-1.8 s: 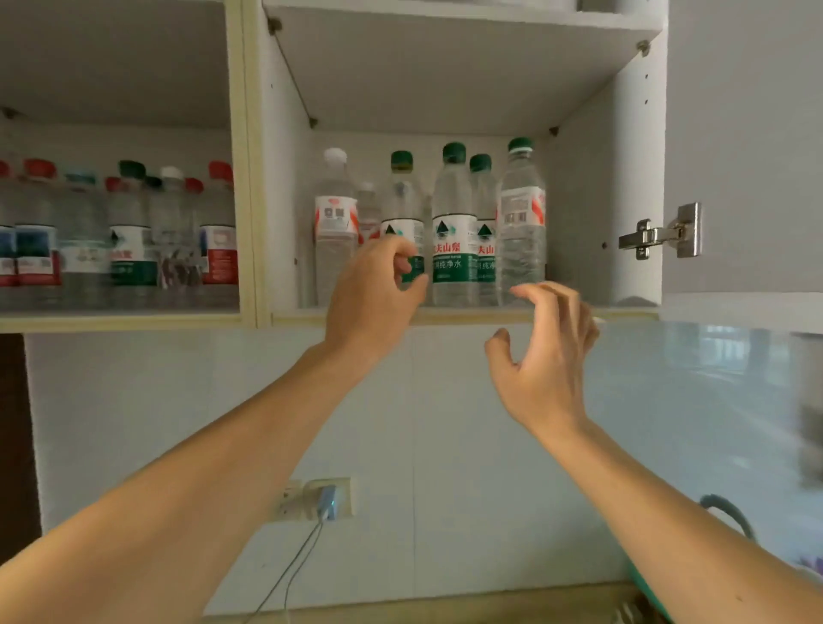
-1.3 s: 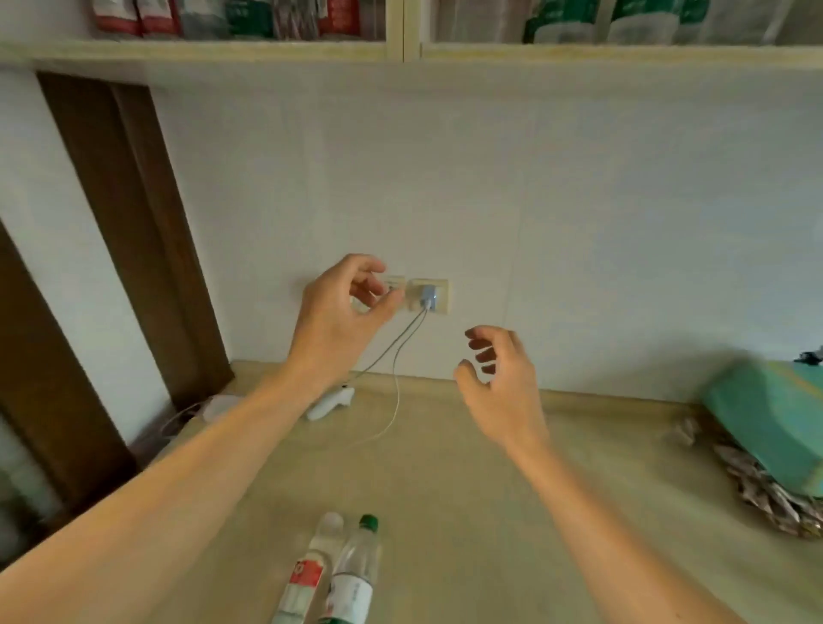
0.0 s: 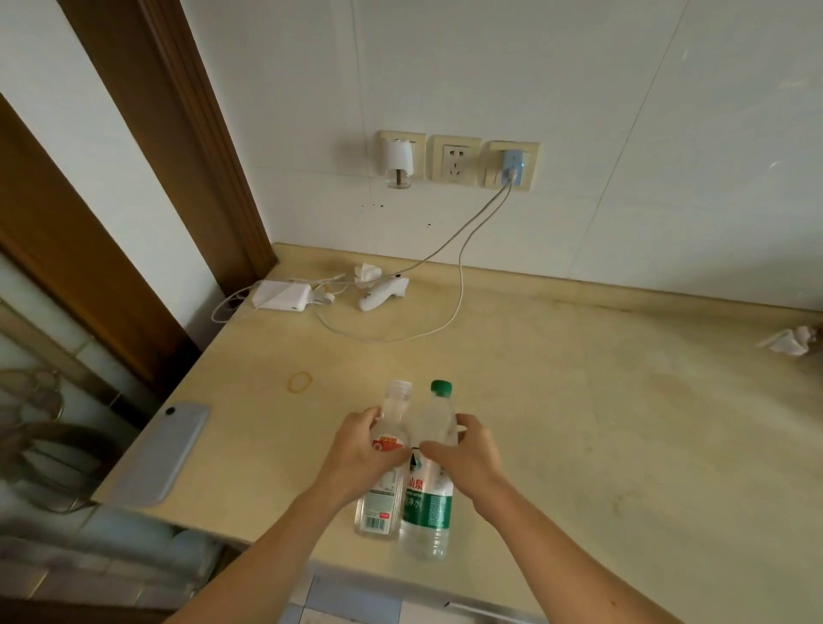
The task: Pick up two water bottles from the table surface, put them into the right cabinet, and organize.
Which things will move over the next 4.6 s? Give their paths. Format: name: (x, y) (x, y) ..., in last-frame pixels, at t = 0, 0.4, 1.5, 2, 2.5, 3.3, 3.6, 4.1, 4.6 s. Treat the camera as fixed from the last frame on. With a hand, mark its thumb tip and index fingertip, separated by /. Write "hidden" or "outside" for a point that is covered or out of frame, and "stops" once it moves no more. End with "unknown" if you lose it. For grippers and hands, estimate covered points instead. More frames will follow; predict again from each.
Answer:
small white-capped bottle with red and yellow label: (386, 457) (404, 421) (406, 431) (468, 322) hidden hidden hidden outside outside
green-capped water bottle with green and white label: (431, 470) (474, 411) (475, 418) (551, 326) hidden hidden hidden hidden hidden
left hand: (414, 449)/(399, 419) (422, 433)/(399, 390) (420, 466)/(406, 418) (487, 357)/(459, 308) outside unknown
right hand: (420, 446)/(444, 420) (455, 414)/(488, 375) (451, 451)/(470, 411) (503, 366)/(532, 329) outside unknown

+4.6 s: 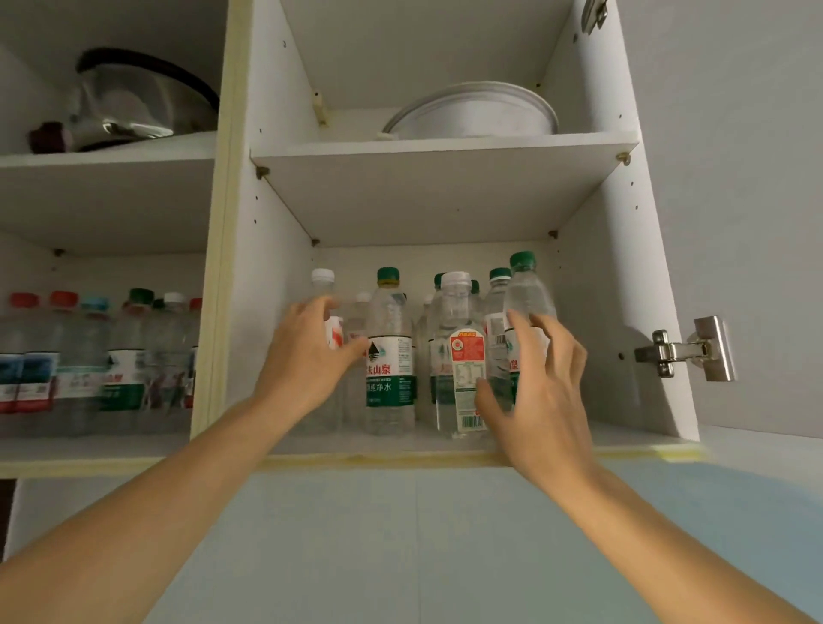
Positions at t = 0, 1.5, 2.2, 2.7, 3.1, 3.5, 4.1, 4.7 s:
small white-capped bottle with red and yellow label: (460, 356) (460, 356) (460, 356) (460, 356) (457, 357) (420, 357) (379, 359) (386, 361)
white-capped water bottle with red and white label: (324, 341) (303, 354) stops
green-capped water bottle with yellow neck ring: (390, 351) (344, 356) stops
left hand: (369, 337)/(338, 299) (293, 327)/(310, 284) (301, 312)/(326, 258) (396, 320)/(380, 263) (467, 350)/(433, 314) (443, 363)/(422, 332) (407, 402)/(378, 286) (404, 402)/(402, 310)
right hand: (478, 383)/(509, 317) (339, 403)/(353, 363) (341, 404)/(351, 369) (457, 362)/(472, 320) (454, 386)/(479, 336) (453, 390)/(459, 357) (428, 384)/(454, 343) (427, 387)/(450, 356)

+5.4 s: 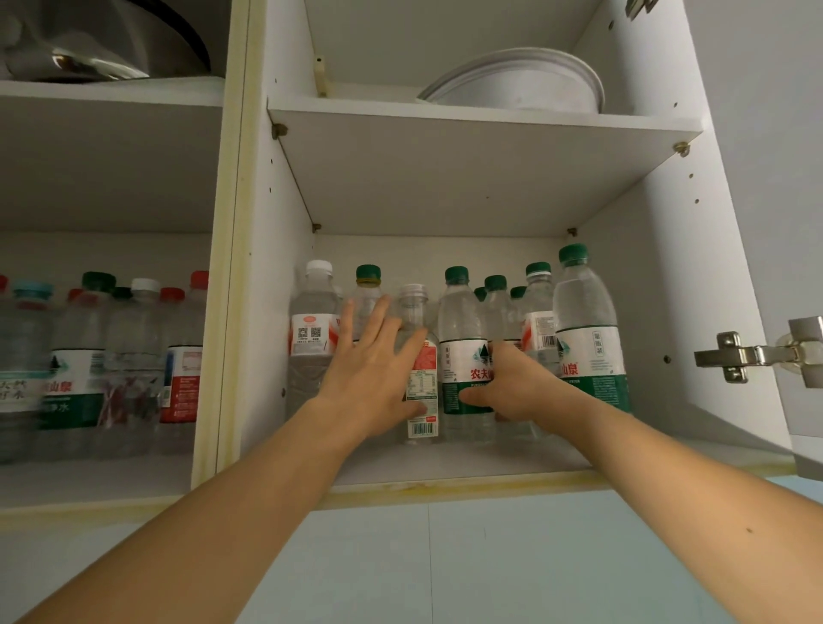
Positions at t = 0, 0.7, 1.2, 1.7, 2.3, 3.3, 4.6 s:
small white-capped bottle with red and yellow label: (417, 365) (419, 367) (446, 367) stops
green-capped water bottle with green and white label: (589, 345) (589, 345) (592, 348) (631, 347) (620, 350) (622, 346) (622, 357)
green-capped water bottle with green and white label: (499, 341) (499, 341) (499, 341) (499, 341) (499, 341) (499, 341) (509, 359)
green-capped ribbed bottle with red and white label: (541, 342) (541, 342) (541, 342) (541, 342) (568, 349) (589, 352) (575, 355)
left hand: (430, 400)/(423, 315) (429, 399)/(423, 318) (461, 370)/(442, 304) (579, 296)/(546, 237) (590, 338)/(552, 309) (586, 416)/(598, 293) (492, 351)/(467, 268)
right hand: (460, 396)/(474, 371) (467, 385)/(476, 355) (564, 370)/(610, 306) (602, 376)/(653, 322) (609, 386)/(636, 353) (640, 399)/(618, 312) (483, 279)/(485, 279)

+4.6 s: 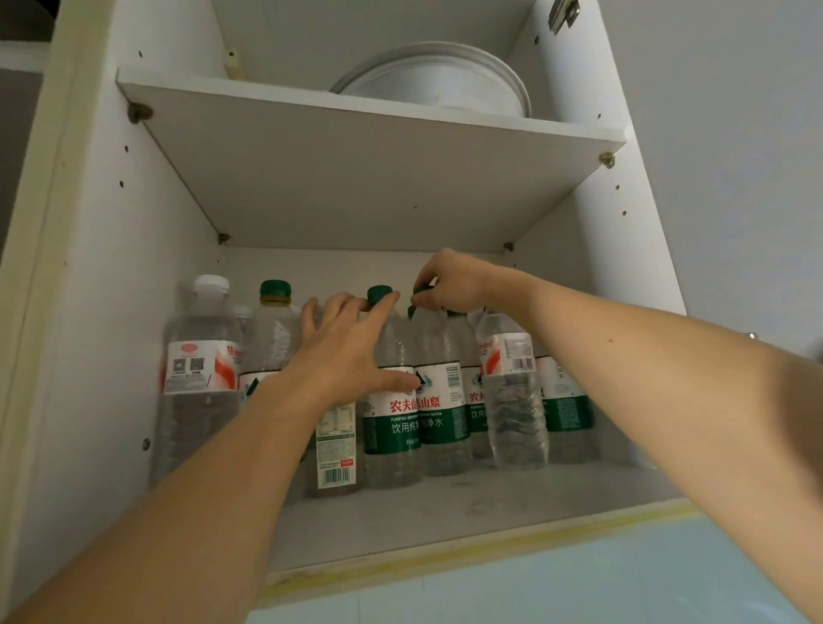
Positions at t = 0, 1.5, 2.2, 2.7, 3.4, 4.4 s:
green-capped water bottle with green and white label: (561, 383) (561, 383) (561, 383) (555, 375) (538, 375) (556, 357)
green-capped ribbed bottle with red and white label: (511, 380) (493, 377) stops
left hand: (421, 378)/(393, 284) (450, 283)/(431, 297) (454, 291)/(448, 303) (499, 361)/(489, 281) (496, 366)/(488, 287) outside
right hand: (412, 296)/(415, 296) (462, 291)/(464, 292) (468, 283)/(472, 293) (523, 305)/(532, 292) (506, 298)/(522, 278) unknown

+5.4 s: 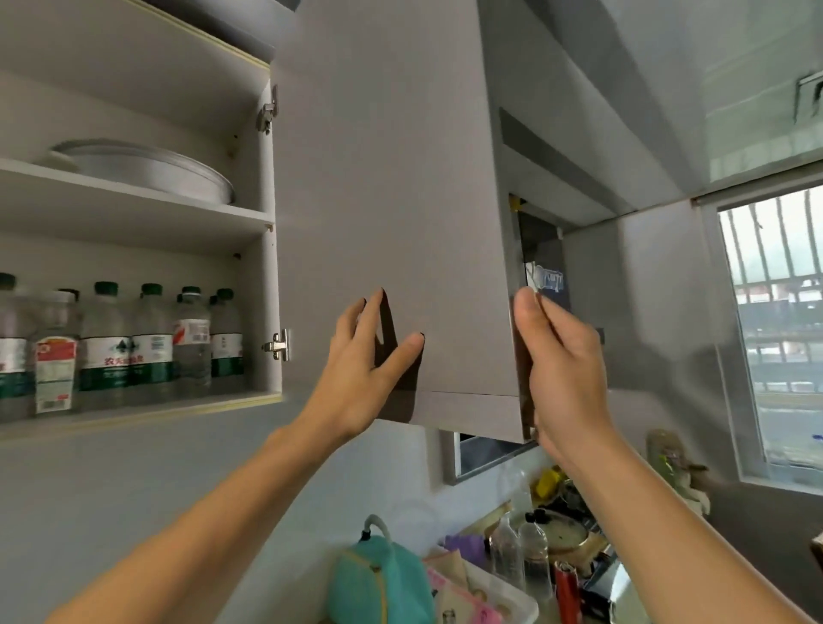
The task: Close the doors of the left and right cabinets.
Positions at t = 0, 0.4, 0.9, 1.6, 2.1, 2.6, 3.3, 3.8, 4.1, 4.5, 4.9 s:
grey cabinet door: (392, 212) (278, 223) (114, 213) (122, 249) (107, 257) (147, 221) stops
left hand: (420, 332)/(381, 283) (209, 349)/(237, 297) outside outside outside outside unknown
right hand: (519, 294)/(487, 317) (237, 367)/(239, 300) outside (1, 422)/(19, 372) outside/(24, 369) outside unknown

